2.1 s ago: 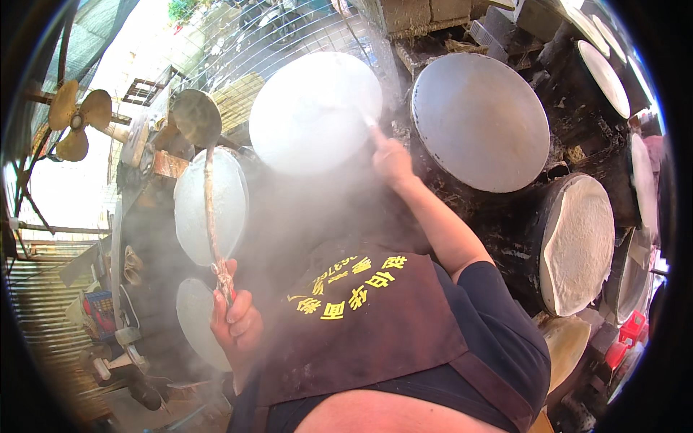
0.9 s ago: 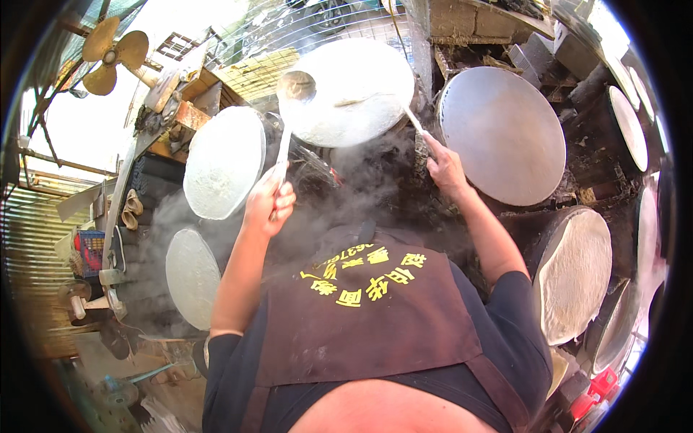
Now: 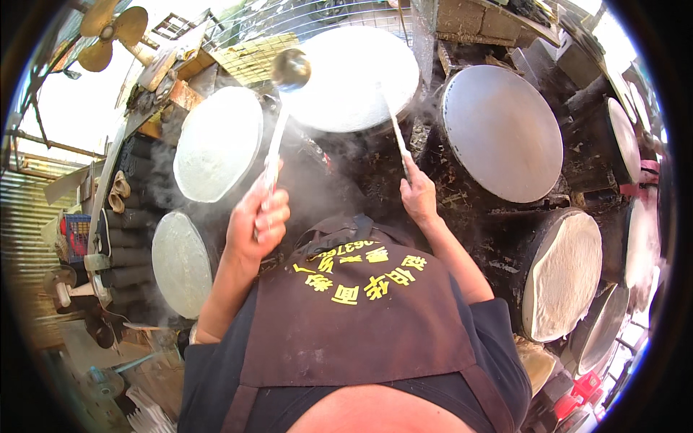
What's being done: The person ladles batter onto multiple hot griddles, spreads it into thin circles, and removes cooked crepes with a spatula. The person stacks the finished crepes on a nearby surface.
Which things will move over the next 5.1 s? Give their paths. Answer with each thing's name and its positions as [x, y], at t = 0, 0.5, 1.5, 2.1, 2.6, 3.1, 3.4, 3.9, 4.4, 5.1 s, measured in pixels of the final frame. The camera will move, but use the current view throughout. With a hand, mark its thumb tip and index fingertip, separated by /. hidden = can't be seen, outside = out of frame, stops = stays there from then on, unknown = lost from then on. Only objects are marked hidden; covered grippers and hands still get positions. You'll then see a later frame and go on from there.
long-handled metal ladle: [278, 130] [272, 195] [297, 191] [381, 183] [456, 202] [454, 248] [452, 274] [455, 297] [456, 339] [326, 373]
long flat batter-coated spatula: [395, 128] [352, 139] [247, 255] [318, 259] [393, 287] [374, 316] [375, 332] [402, 362] [401, 404] [329, 342]
thin round cooked crepe: [564, 275] [564, 275] [564, 275] [593, 233] [624, 259] [557, 352] [553, 351] [566, 337] stops
left hand: [262, 184]/[281, 165] [258, 241]/[264, 221] [254, 240]/[272, 226] [313, 231]/[327, 268] [389, 260]/[404, 291] [380, 301]/[405, 288] [383, 317]/[406, 313] [404, 351]/[422, 335] [434, 378]/[435, 352] [342, 393]/[331, 385]
right hand: [404, 181]/[406, 153] [391, 175]/[377, 153] [421, 209]/[431, 184] [568, 236]/[565, 236] [637, 273]/[635, 272] [538, 377]/[538, 378] [526, 368]/[526, 367] [530, 384]/[527, 390] [470, 380]/[466, 372] [391, 361]/[376, 347]

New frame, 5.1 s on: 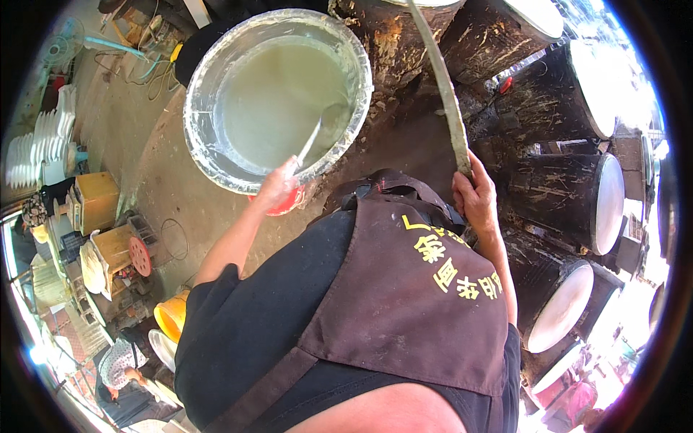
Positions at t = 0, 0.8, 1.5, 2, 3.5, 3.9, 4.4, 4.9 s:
long-handled metal ladle: [311, 141] [318, 159] [252, 162] [352, 99] [635, 201] [647, 181] [653, 137] hidden
long flat batter-coated spatula: [447, 92] [398, 154] [368, 162] [419, 132] [591, 248] [594, 246] [607, 228] [615, 216]
left hand: [291, 177]/[294, 157] [305, 193]/[314, 187] [271, 249]/[281, 233] [336, 161]/[341, 137] [627, 183]/[632, 192] [639, 163]/[638, 167] [638, 107]/[635, 120] [630, 87]/[630, 102]
right hand: [458, 176]/[461, 149] [440, 201]/[434, 175] [441, 208]/[421, 180] [462, 166]/[450, 144] [566, 247]/[576, 254] [574, 233]/[580, 245] [589, 220]/[595, 227] [597, 218]/[603, 220]

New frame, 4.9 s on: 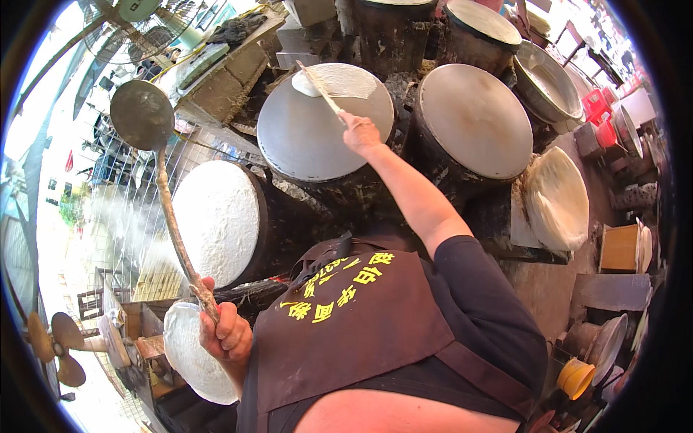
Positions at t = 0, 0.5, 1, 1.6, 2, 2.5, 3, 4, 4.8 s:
long-handled metal ladle: [166, 197] [177, 189] [188, 200] [200, 210] [199, 223] [193, 220] [198, 214] [216, 213] [232, 217]
long flat batter-coated spatula: [323, 93] [330, 96] [337, 71] [298, 122] [306, 120] [303, 127] [306, 112] [348, 104] [371, 153]
left hand: [199, 315]/[204, 274] [222, 317]/[225, 275] [252, 332]/[251, 288] [272, 343]/[268, 297] [273, 343]/[263, 298] [274, 339]/[266, 292] [273, 332]/[267, 287] [250, 321]/[264, 278] [229, 315]/[245, 277]
right hand: [351, 130]/[343, 113] [361, 117]/[347, 101] [371, 97]/[356, 85] [346, 129]/[324, 123] [349, 112]/[330, 114] [358, 101]/[345, 105] [358, 90]/[346, 93] [405, 153]/[392, 131] [389, 194]/[385, 171]

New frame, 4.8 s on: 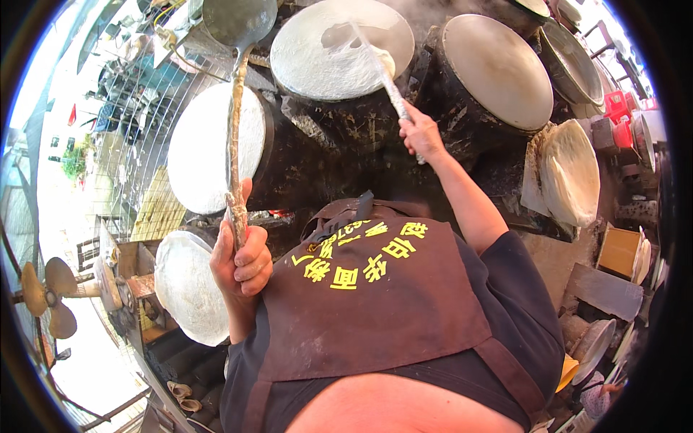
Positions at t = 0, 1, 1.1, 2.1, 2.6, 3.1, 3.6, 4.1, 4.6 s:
long-handled metal ladle: [235, 114] [277, 62] [278, 62] [303, 61] [268, 86] [260, 105] [281, 118] [276, 87] [311, 102]
long flat batter-coated spatula: [386, 81] [395, 46] [393, 47] [384, 31] [392, 39] [360, 38] [342, 50] [364, 88] [329, 117]
left hand: [218, 221]/[242, 182] [255, 180]/[277, 143] [257, 178]/[279, 140] [273, 170]/[295, 143] [250, 198]/[272, 163] [247, 216]/[269, 181] [272, 200]/[289, 174] [285, 115]/[284, 112] [341, 108]/[338, 118]
right hand: [401, 124]/[398, 101] [420, 88]/[414, 69] [419, 86]/[413, 67] [399, 60]/[391, 40] [404, 72]/[398, 49] [381, 69]/[369, 49] [381, 66]/[360, 54] [401, 137]/[393, 111] [377, 171]/[369, 144]

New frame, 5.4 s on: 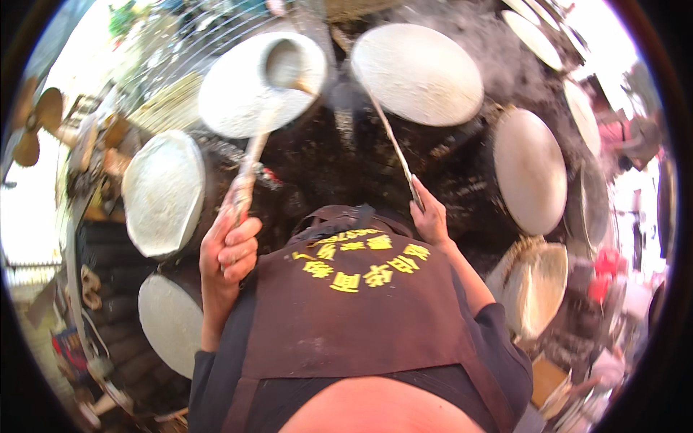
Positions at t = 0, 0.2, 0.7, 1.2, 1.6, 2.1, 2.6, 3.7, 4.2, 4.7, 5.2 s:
long-handled metal ladle: [258, 141] [263, 168] [253, 176] [226, 244] [209, 326] [200, 354] [186, 337] [309, 311] [345, 333] [244, 423] [286, 402]
long flat batter-coated spatula: [390, 134] [441, 143] [356, 132] [219, 344] [260, 371] [257, 389] [235, 380] [271, 388] [321, 412] outside [237, 410]
thin round cooked crepe: [163, 193] [163, 193] [163, 193] [163, 193] [163, 193] [148, 198] [237, 213] [550, 316] [544, 318] stops
left hand: [227, 207]/[226, 232] [228, 224]/[243, 204] [232, 225]/[244, 219] [234, 298]/[240, 278] [248, 373]/[240, 355] [248, 401]/[270, 398] [223, 391]/[236, 381] [240, 381]/[262, 406] [290, 414]/[317, 404] outside/[259, 422] [307, 408]/[295, 402]
right hand: [415, 203]/[416, 177] [434, 208]/[445, 184] [391, 212]/[389, 186] [283, 283]/[252, 285] [199, 222]/[174, 226] [162, 217]/[156, 220] [291, 232]/[278, 234] [546, 330]/[551, 328] [540, 329]/[540, 330] outside [291, 410]/[268, 401]

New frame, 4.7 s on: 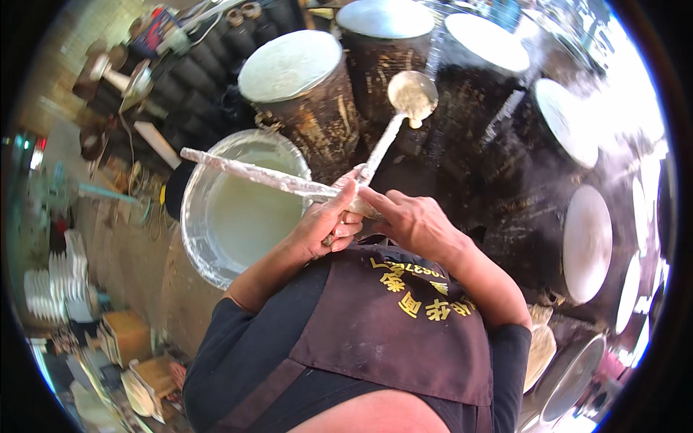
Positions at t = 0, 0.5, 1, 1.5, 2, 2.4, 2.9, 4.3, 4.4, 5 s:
long-handled metal ladle: [384, 143] [278, 243] [273, 214] [283, 250] [171, 237] [218, 234] [263, 174] [610, 274] [621, 244] [623, 200]
long flat batter-coated spatula: [281, 181] [300, 172] [326, 167] [339, 232] [324, 192] [260, 198] [324, 150] [577, 316] [574, 316] [576, 304]
left hand: [348, 181]/[360, 171] [286, 266]/[281, 254] [260, 254]/[259, 233] [281, 281]/[292, 269] [194, 307]/[203, 270] [225, 269]/[227, 255] [252, 215]/[258, 197] [593, 255]/[603, 257] [604, 232]/[615, 232] [590, 162]/[592, 179]
right hand: [383, 233]/[369, 190] [351, 214]/[344, 190] [373, 221]/[365, 197] [400, 249]/[381, 233] [376, 227]/[355, 204] [322, 224]/[302, 203] [367, 202]/[359, 179] [533, 335]/[550, 335] [529, 330]/[545, 332] [544, 307]/[555, 312]

